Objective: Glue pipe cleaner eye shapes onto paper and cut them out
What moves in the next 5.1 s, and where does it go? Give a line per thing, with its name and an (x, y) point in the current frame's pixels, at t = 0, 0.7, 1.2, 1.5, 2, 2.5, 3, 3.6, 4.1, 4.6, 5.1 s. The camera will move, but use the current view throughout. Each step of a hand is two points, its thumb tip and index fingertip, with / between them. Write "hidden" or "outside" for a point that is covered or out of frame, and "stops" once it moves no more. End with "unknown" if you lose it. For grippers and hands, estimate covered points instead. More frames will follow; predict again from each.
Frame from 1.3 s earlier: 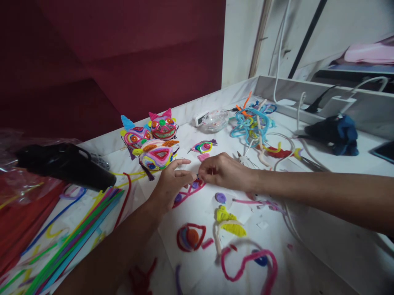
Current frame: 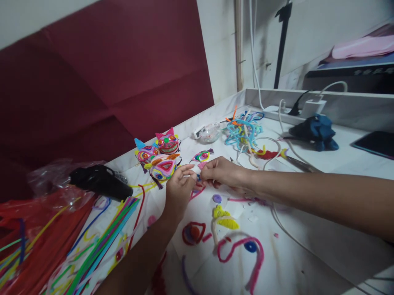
left hand: (198, 176)/(194, 167) (202, 181)/(205, 183) (199, 185)/(201, 189) (199, 186)/(201, 191) (200, 187)/(201, 191) (198, 189)/(198, 192) (194, 188)/(200, 187) (193, 192)/(202, 189) (193, 194)/(201, 191) (189, 193)/(197, 191) (191, 189)/(199, 190)
right hand: (201, 178)/(205, 182) (204, 180)/(206, 184) (204, 174)/(208, 177) (208, 173)/(211, 176) (210, 182)/(204, 188) (206, 184)/(200, 191) (207, 185)/(201, 191) (206, 184)/(202, 191) (206, 183)/(199, 191) (206, 183)/(204, 190) (205, 188)/(209, 189)

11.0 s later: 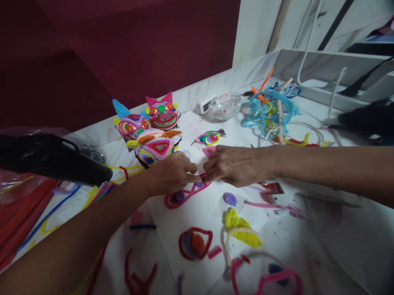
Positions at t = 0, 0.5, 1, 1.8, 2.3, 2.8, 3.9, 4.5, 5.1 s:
left hand: (191, 179)/(200, 182) (189, 180)/(201, 182) (196, 179)/(202, 183) (194, 184)/(195, 185) (193, 182)/(194, 186) (196, 183)/(195, 185) (197, 184)/(195, 186) (198, 183)/(202, 185) (178, 186)/(191, 180)
right hand: (218, 178)/(207, 188) (220, 178)/(205, 186) (219, 172)/(204, 183) (207, 176)/(200, 180) (205, 180)/(202, 183) unknown

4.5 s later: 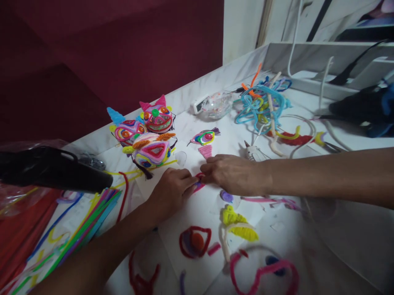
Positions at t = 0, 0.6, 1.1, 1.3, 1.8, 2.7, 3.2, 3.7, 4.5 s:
left hand: (195, 183)/(199, 184) (175, 187)/(188, 181) (154, 203)/(168, 192) (157, 211)/(173, 198) (168, 216)/(183, 201) (193, 197)/(203, 184) (189, 195)/(202, 182) (168, 187)/(177, 175) (155, 205)/(162, 202)
right hand: (213, 181)/(209, 188) (221, 174)/(209, 179) (212, 179)/(204, 185) (214, 176)/(203, 183) (218, 178)/(206, 183) (213, 176)/(206, 176) (211, 178)/(205, 173) (222, 157)/(210, 165) (310, 192)/(314, 205)

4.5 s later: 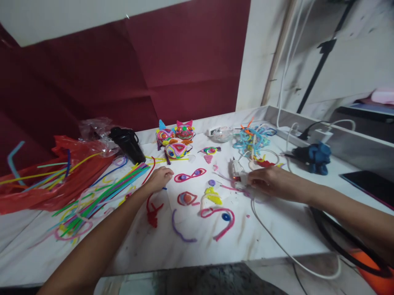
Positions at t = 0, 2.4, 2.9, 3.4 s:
large black scissors: (336, 234) hidden hidden (317, 249)
left hand: (170, 176)/(173, 177) (212, 178)/(211, 175) (219, 161)/(221, 164) (243, 184)/(243, 177)

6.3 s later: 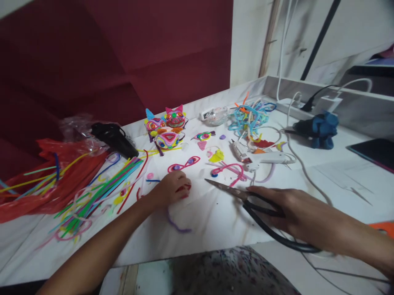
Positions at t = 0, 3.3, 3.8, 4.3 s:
large black scissors: (255, 205) (247, 201) (247, 201) hidden
white paper sheet with pipe cleaner eyes: (191, 178) (191, 178) (188, 172) (187, 171)
left hand: (187, 189)/(189, 186) (158, 169)/(157, 172) (165, 166)/(163, 170) (178, 172)/(177, 165)
right hand: (268, 215)/(245, 193) (244, 205)/(258, 227) (241, 199)/(254, 224) unknown

